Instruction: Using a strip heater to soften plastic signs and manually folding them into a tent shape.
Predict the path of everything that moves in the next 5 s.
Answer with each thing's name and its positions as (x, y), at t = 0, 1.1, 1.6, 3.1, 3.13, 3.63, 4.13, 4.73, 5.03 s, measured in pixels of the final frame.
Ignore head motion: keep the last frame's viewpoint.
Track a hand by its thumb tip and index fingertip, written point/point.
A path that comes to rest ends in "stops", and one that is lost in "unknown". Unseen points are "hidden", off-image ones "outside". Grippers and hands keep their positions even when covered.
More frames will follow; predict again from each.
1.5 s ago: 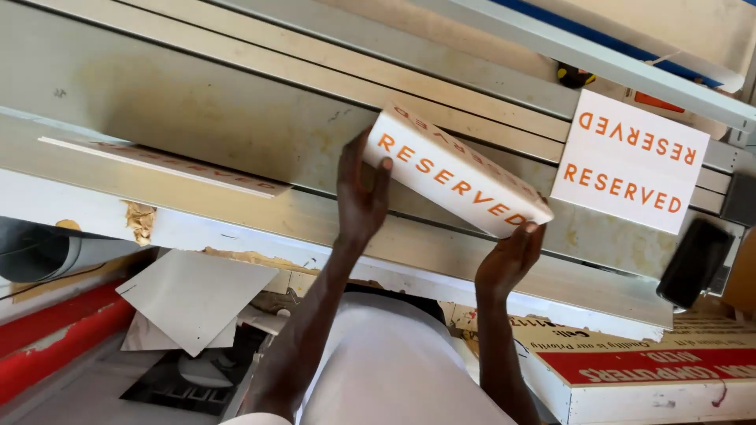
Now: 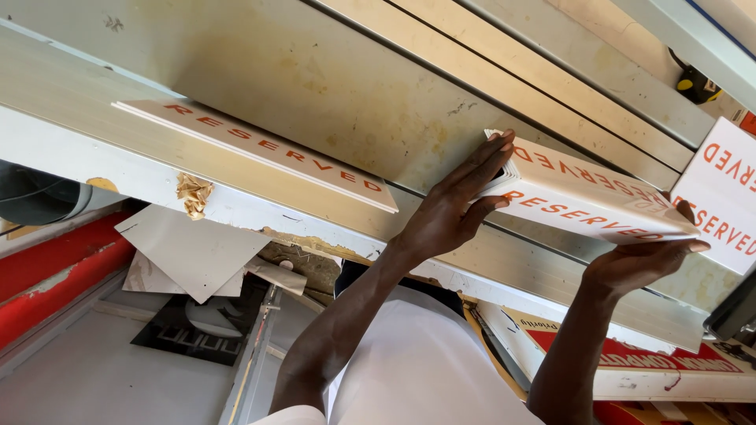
stack of folded RESERVED signs: (585, 192) (580, 190) (577, 189) (559, 183) (559, 183) (559, 190) (639, 169) outside outside
left hand: (501, 194)/(510, 147) (515, 223)/(483, 152) (522, 208)/(489, 135) (541, 221)/(510, 138) (541, 222)/(510, 139) (544, 225)/(511, 173) (733, 225)/(723, 158) outside outside
right hand: (699, 248)/(692, 203) (684, 251)/(680, 203) (685, 246)/(677, 205) (698, 254)/(692, 201) (700, 257)/(695, 202) (706, 273)/(710, 230) outside outside outside

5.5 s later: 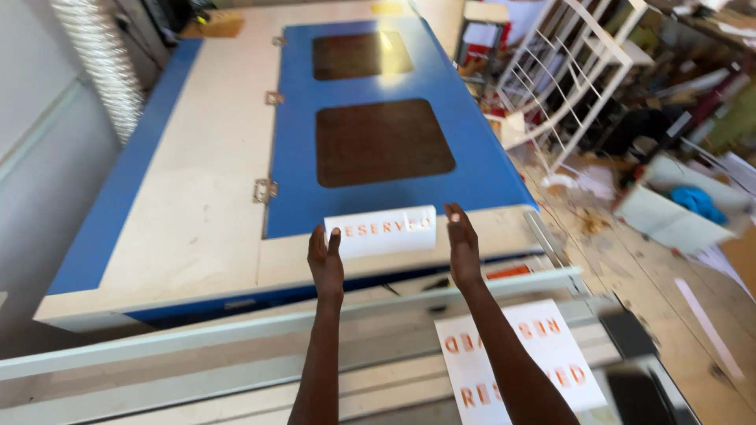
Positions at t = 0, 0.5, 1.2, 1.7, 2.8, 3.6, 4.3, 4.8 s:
flat white RESERVED sign: (520, 364) (512, 357) (533, 359) (533, 359) (522, 348) (529, 342) (514, 345) (508, 351)
left hand: (336, 227)/(319, 226) (464, 385)/(463, 370) outside outside (505, 387)/(510, 378) (602, 385)/(601, 372) (520, 395)/(506, 369) (542, 403)/(525, 375)
right hand: (455, 218)/(454, 203) (606, 387)/(593, 372) (655, 366)/(643, 359) (652, 365)/(643, 368) (673, 348)/(654, 366) (615, 345)/(607, 341) (562, 362)/(551, 320) (514, 355)/(487, 308)

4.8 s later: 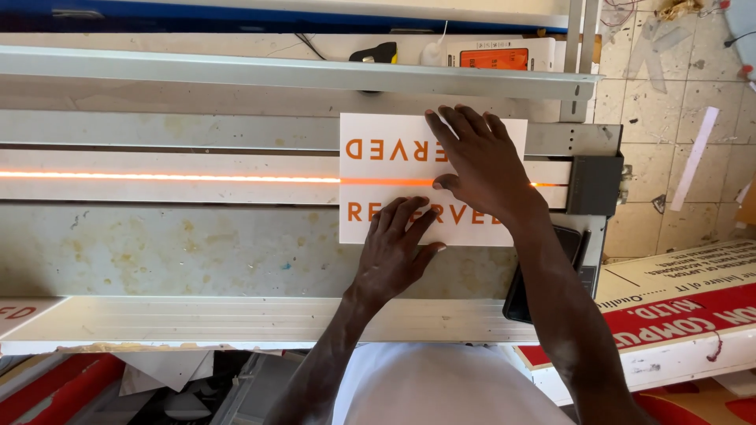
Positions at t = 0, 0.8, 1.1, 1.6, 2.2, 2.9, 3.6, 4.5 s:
right hand: (438, 185)/(428, 119) (437, 181)/(430, 123) (435, 182)/(431, 123) (512, 136)/(509, 90) (476, 162)/(475, 113) (429, 176)/(420, 116) (429, 174)/(418, 118) (456, 233)/(461, 190)

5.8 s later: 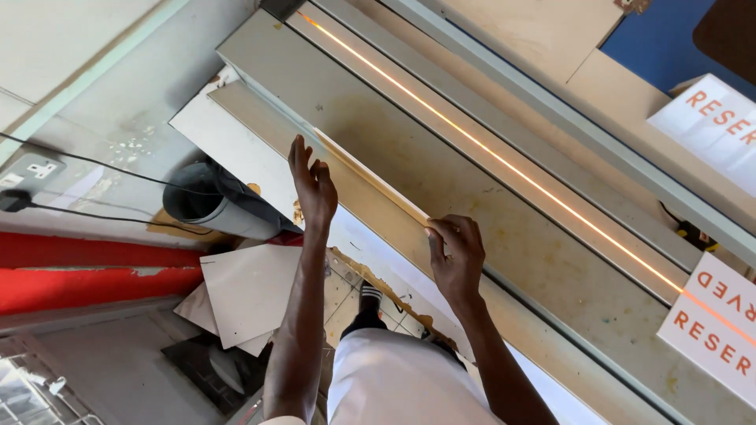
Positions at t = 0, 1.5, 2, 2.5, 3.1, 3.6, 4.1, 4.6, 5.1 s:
flat white RESERVED sign: (372, 179) (381, 146) (389, 172) (387, 170) (462, 156) (551, 188) (566, 189) (566, 189) (572, 192)
flat white RESERVED sign: hidden hidden (393, 171) (390, 170) (372, 170) stops
left hand: (321, 165)/(301, 139) (296, 124)/(298, 125) (323, 164)/(318, 155) (324, 158)/(322, 149) (385, 153)/(386, 141) (496, 184)/(496, 162) (505, 191)/(505, 179) (505, 193)/(507, 180) (510, 199)/(511, 187)
right hand: (428, 228)/(425, 219) (445, 210)/(438, 208) (441, 219)/(452, 204) (441, 214)/(451, 206) (504, 226)/(518, 212) (574, 257)/(592, 249) (586, 262)/(603, 254) (587, 264)/(605, 255) (589, 259)/(612, 253)

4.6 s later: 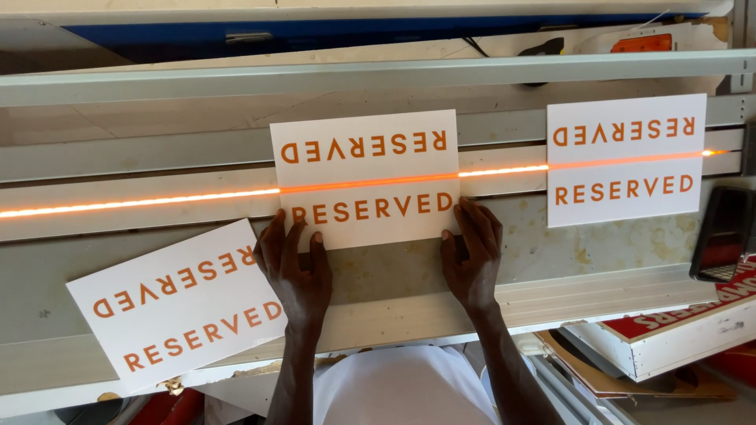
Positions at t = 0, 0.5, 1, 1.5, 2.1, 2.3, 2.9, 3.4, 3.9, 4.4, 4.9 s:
flat white RESERVED sign: (367, 181) (377, 182) (412, 175) (411, 174) (420, 179) (422, 180) (417, 182) (416, 179) (411, 176) (411, 176) (420, 173)
left hand: (316, 231)/(304, 220) (326, 234)/(316, 223) (363, 233)/(359, 221) (363, 232)/(356, 222) (363, 232)/(354, 222) (361, 233)/(352, 222) (361, 233)/(353, 217) (359, 232)/(352, 217) (355, 228)/(341, 211) (356, 229)/(345, 212) (352, 230)/(315, 207)
right hand: (446, 230)/(456, 207) (445, 223)/(462, 198) (490, 218)/(504, 194) (491, 217)/(506, 193) (480, 220)/(497, 195) (481, 220)/(498, 194) (480, 218)/(497, 194) (485, 217)/(505, 191) (489, 216)/(506, 192) (490, 217)/(505, 193) (499, 224)/(522, 190)

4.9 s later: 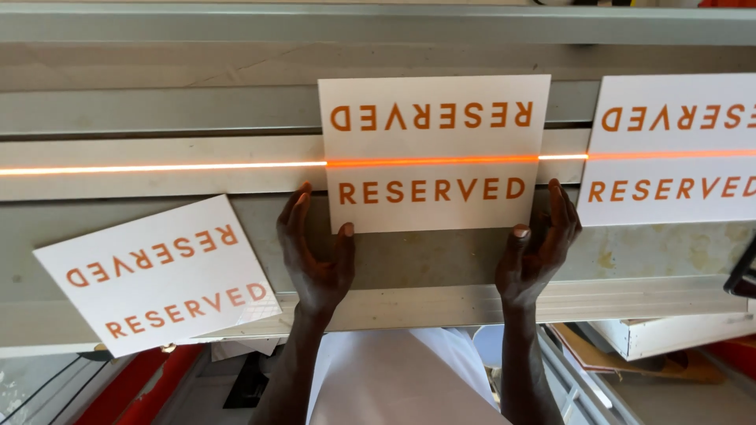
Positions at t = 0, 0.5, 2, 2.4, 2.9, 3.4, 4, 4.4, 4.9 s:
flat white RESERVED sign: (161, 276) (161, 276) (164, 170) (163, 168) (164, 168) (164, 169) (157, 166) (158, 164) (172, 169)
left hand: (346, 222)/(303, 194) (267, 276)/(238, 258) (66, 220)/(28, 206) (70, 217)/(30, 203) (72, 218)/(32, 200) (73, 217)/(32, 199) (69, 214)/(33, 195) (69, 214)/(35, 195) (68, 216)/(22, 197)
right hand: (520, 230)/(554, 188) (403, 253)/(412, 220) (249, 223)/(253, 203) (255, 220)/(258, 194) (256, 216)/(257, 187) (258, 216)/(259, 186) (256, 209)/(261, 183) (259, 208)/(262, 182) (252, 212)/(257, 187)

